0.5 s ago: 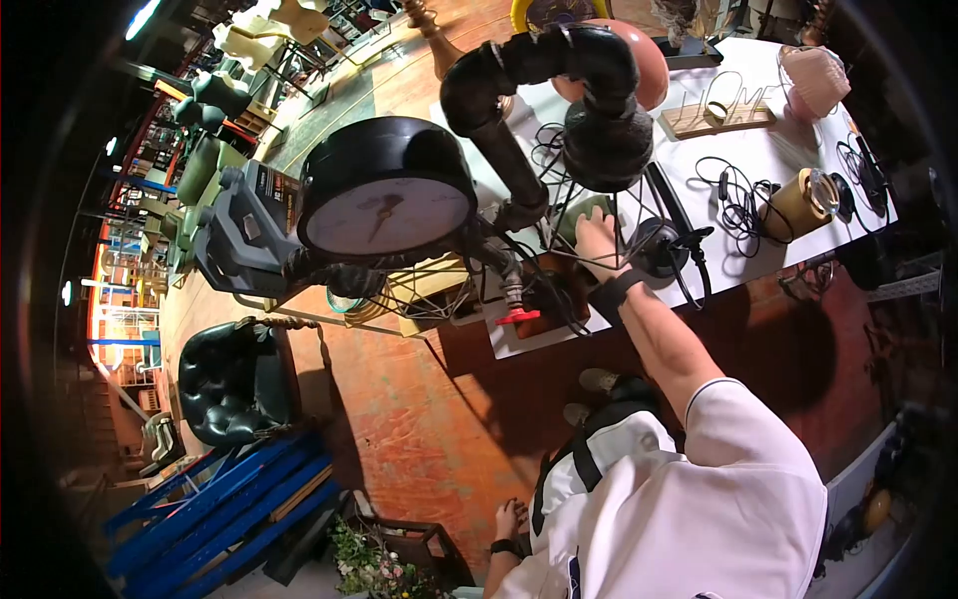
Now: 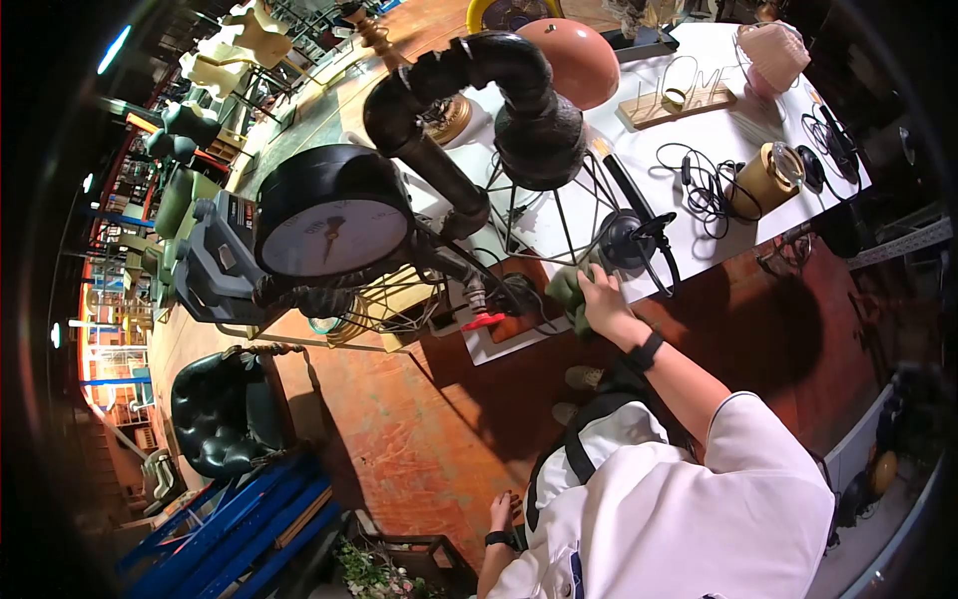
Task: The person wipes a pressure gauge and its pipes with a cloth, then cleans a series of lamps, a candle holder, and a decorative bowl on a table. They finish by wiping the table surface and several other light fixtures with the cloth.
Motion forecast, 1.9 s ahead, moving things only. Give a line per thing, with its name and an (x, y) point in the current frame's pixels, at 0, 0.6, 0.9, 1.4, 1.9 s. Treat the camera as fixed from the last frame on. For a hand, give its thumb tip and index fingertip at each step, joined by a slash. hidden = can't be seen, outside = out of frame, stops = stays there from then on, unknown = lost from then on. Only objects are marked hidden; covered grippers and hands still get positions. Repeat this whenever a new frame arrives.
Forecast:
green cloth: (569, 294) (683, 293) (708, 274) (732, 258) (712, 270)
right hand: (592, 303)/(580, 272) (690, 320)/(682, 292) (725, 288)/(705, 265) (751, 268)/(744, 244) (732, 288)/(708, 261)

